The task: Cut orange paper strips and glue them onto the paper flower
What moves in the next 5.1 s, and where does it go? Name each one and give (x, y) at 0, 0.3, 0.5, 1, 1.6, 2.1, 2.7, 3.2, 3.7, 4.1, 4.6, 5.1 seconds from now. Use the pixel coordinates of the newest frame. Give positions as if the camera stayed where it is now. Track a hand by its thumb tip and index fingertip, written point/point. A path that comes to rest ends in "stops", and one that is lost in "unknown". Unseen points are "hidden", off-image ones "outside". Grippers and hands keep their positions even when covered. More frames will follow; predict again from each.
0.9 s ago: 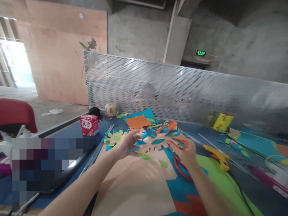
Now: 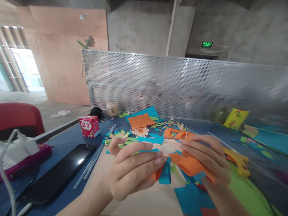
blue, orange and cream paper flower: (170, 150) (170, 150) (170, 150) (171, 151) (170, 150) (169, 151) (169, 152) (170, 152) (170, 153) (170, 151) (160, 149) (156, 153)
left hand: (154, 170)/(158, 165) (152, 167)/(160, 161) (149, 162)/(162, 158) (151, 162)/(156, 144) (153, 162)/(145, 139) unknown
right hand: (198, 158)/(183, 147) (198, 160)/(183, 146) (196, 157)/(182, 146) (194, 155)/(182, 148) (197, 161)/(182, 146) (196, 158)/(183, 146) (197, 157)/(183, 147) (200, 159)/(184, 148) (199, 158)/(184, 148) (197, 158)/(183, 147) (173, 149)/(174, 147) (168, 151)/(169, 152)

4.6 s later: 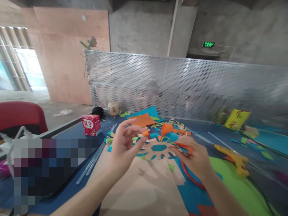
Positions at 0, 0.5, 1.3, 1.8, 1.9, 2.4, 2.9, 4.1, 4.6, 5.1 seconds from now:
blue, orange and cream paper flower: (160, 147) (156, 152) (155, 153) (155, 154) (155, 153) (155, 153) (167, 149) (172, 151) (162, 148) (156, 158)
left hand: (145, 137)/(138, 121) (142, 127)/(139, 122) (144, 129)/(142, 122) (144, 130)/(140, 124) (144, 130)/(140, 124) (145, 132)/(142, 125) (150, 151)/(142, 122) (151, 172)/(160, 168) (150, 142)/(143, 121) (143, 127)/(143, 121)
right hand: (173, 147)/(173, 145) (167, 150)/(168, 150) (167, 151)/(167, 150) (168, 152)/(169, 151) (168, 152)/(170, 152) (168, 151)/(168, 149) (182, 153)/(177, 148) (196, 157)/(188, 149) (179, 148)/(177, 147) (167, 153)/(167, 156)

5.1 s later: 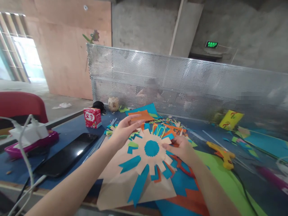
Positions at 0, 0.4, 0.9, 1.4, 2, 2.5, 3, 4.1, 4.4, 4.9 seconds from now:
blue, orange and cream paper flower: (152, 148) (151, 148) (150, 149) (153, 146) (140, 124) (147, 136) (146, 132) (151, 127) (151, 126) (155, 130)
left hand: (142, 120)/(142, 116) (141, 123)/(140, 118) (145, 127)/(143, 123) (148, 142)/(145, 132) (136, 125)/(133, 122) (125, 117)/(132, 116) (125, 116)/(130, 112) (135, 127)/(134, 121) (137, 128)/(137, 120) (137, 134)/(138, 130)
right hand: (162, 144)/(162, 147) (160, 145)/(161, 147) (160, 145)/(160, 142) (164, 138)/(161, 131) (154, 128)/(154, 124) (159, 132)/(157, 129) (160, 129)/(157, 127) (166, 126)/(163, 123) (166, 125)/(164, 122) (176, 131)/(175, 129)

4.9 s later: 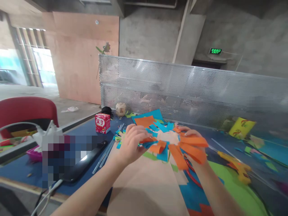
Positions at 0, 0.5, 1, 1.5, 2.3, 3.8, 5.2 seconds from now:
blue, orange and cream paper flower: (168, 139) (172, 144) (163, 133) (163, 133) (164, 133) (163, 133) (161, 131)
left hand: (150, 142)/(152, 138) (151, 149)/(154, 152) (148, 130)/(143, 122) (147, 130)/(144, 125) (145, 126)/(144, 127) (148, 131)/(144, 126) (151, 134)/(149, 131)
right hand: (188, 140)/(188, 138) (191, 143)/(189, 139) (180, 132)/(181, 128) (179, 132)/(179, 129) (178, 132)/(179, 129) (179, 132)/(179, 129) (176, 134)/(176, 130)

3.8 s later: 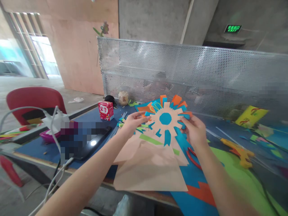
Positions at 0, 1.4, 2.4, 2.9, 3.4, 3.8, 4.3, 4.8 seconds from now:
blue, orange and cream paper flower: (165, 119) (163, 117) (194, 108) (198, 107) (197, 107) (184, 108) (166, 117) (169, 117)
short orange paper strip: hidden hidden hidden hidden hidden (163, 115) (150, 114) (152, 121)
left hand: (149, 117)/(146, 113) (153, 120)/(151, 117) (148, 115)/(145, 115) unknown
right hand: (181, 118)/(181, 115) (178, 120)/(179, 116) (207, 115)/(210, 115) (211, 115)/(213, 115) (211, 115)/(213, 115) (199, 114)/(199, 112) (181, 119)/(181, 116) (181, 119)/(183, 117)

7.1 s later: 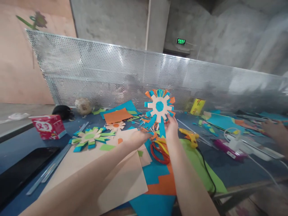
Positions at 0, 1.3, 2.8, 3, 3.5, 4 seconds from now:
blue, orange and cream paper flower: (159, 106) (138, 120) (137, 120) stops
short orange paper strip: hidden (120, 124) (123, 132) (123, 133) (119, 135) (115, 142)
left hand: (150, 138)/(150, 135) (114, 124)/(116, 119) (122, 133)/(120, 130) (121, 133)/(122, 124) (118, 131)/(119, 125) (120, 132)/(119, 134)
right hand: (168, 113)/(169, 114) (147, 120)/(149, 117) stops

